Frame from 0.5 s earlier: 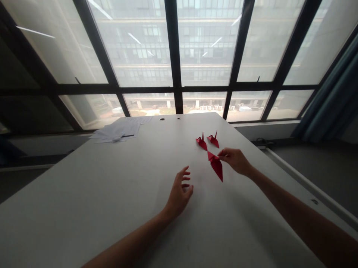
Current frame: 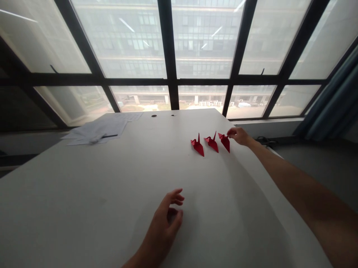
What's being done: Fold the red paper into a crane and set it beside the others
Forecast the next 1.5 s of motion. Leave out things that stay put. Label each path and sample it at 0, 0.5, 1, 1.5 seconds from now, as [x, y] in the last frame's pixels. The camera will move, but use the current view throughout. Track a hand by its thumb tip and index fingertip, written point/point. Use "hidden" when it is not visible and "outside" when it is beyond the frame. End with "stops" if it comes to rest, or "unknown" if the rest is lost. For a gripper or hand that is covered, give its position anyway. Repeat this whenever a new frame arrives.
left hand: [179, 211]/[181, 194] [179, 208]/[181, 195] [188, 220]/[188, 192] [189, 220]/[189, 194]
right hand: [228, 137]/[226, 136] [232, 134]/[229, 129] [196, 222]/[192, 196] [194, 225]/[191, 198]

